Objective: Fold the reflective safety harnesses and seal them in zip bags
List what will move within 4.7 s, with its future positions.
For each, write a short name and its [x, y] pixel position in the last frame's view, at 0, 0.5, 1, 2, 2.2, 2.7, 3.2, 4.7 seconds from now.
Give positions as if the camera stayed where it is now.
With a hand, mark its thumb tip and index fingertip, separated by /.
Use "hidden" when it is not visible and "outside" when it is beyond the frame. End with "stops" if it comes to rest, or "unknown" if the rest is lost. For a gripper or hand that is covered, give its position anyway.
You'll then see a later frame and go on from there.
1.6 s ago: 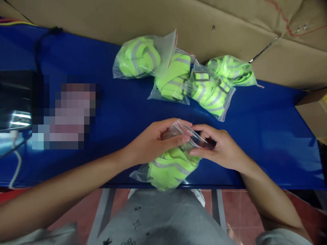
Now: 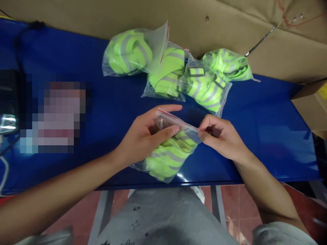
zip bag packed with a neon harness: [170, 150] [170, 150] [170, 153] [171, 154] [171, 154] [170, 158] [168, 161] [171, 151]
left hand: [182, 126]/[181, 109] [180, 122]/[183, 115] [176, 118]/[185, 113] [180, 125]/[178, 126] [180, 126]/[178, 127] [183, 136]/[180, 134] [185, 139]/[181, 139] [174, 117]/[181, 128]
right hand: [195, 134]/[203, 136] [192, 134]/[199, 138] [192, 136]/[192, 135] [193, 136]/[196, 139] [193, 137]/[196, 139] [185, 142]/[190, 138] [188, 141]/[190, 142] [192, 133]/[193, 132]

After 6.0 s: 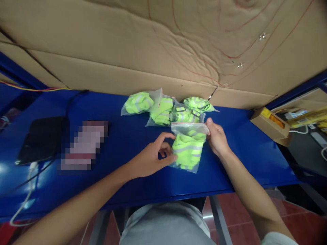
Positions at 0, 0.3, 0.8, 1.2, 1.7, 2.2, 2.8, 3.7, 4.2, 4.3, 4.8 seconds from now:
zip bag packed with a neon harness: [188, 146] [182, 143] [188, 111] [183, 106] [178, 107] stops
clear zip bag: [199, 104] [199, 104] [228, 101] [224, 104] [206, 131] [170, 141] [166, 144] [166, 145] [168, 140] [168, 138] [169, 144]
neon reflective harness with black buckle: [198, 104] [198, 104] [227, 101] [223, 105] [206, 129] [169, 139] [163, 143] [163, 145] [164, 140] [165, 138] [168, 146]
left hand: [177, 157]/[176, 141] [173, 145]/[173, 136] [176, 103]/[187, 99] [181, 105]/[182, 96] [183, 136]/[185, 121] [156, 131]/[157, 127] [178, 169]/[169, 165] [173, 168]/[171, 171] unknown
right hand: [211, 118]/[212, 135] [204, 108]/[204, 103] [231, 105]/[226, 104] [234, 108]/[223, 105] [219, 122]/[205, 125] [192, 147]/[186, 152] [177, 161]/[182, 162] [178, 164]/[178, 168] [184, 149]/[192, 155] [183, 146]/[191, 154] [179, 157]/[176, 136]

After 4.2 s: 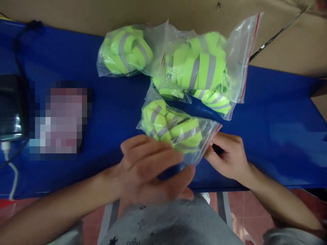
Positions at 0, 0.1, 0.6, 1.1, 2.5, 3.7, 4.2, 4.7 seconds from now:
clear zip bag: [179, 127] [180, 125] [181, 133] [181, 139] [195, 152] outside [40, 54] [40, 54]
neon reflective harness with black buckle: [173, 125] [175, 122] [179, 134] [180, 141] [192, 156] [200, 130] [189, 142] [201, 163]
right hand: [204, 142]/[216, 155] [202, 137]/[213, 150] [194, 151]/[193, 120] [187, 144]/[187, 131] [196, 154]/[188, 140] [224, 128]/[221, 127] [215, 130]/[207, 124] [227, 145]/[204, 124]

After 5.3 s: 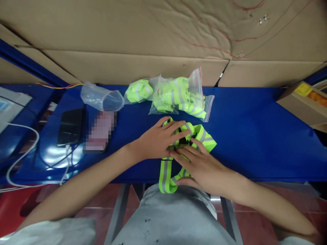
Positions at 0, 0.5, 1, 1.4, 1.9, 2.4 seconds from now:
neon reflective harness with black buckle: [184, 150] [187, 150] [182, 169] [188, 155] [185, 154] [190, 154]
left hand: [177, 150]/[190, 132] [163, 130]/[161, 133] [176, 140]/[172, 154] [179, 148]/[182, 135] [177, 141]/[181, 133] [176, 139]/[176, 135]
right hand: [176, 183]/[171, 155] [216, 167]/[205, 165] [186, 154]/[182, 147] [186, 132]/[196, 138] [179, 147]/[176, 127] [191, 139]/[184, 140]

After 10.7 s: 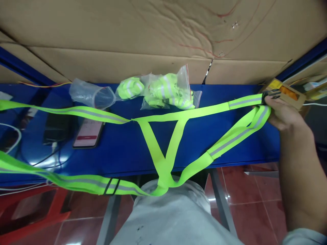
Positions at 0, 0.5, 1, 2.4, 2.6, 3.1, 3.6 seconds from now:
neon reflective harness with black buckle: [163, 143] [180, 144] [180, 141] [176, 119] [177, 129] [159, 104] [151, 109]
right hand: [263, 99]/[259, 99] [272, 89]/[285, 58] [189, 114]/[176, 98] unknown

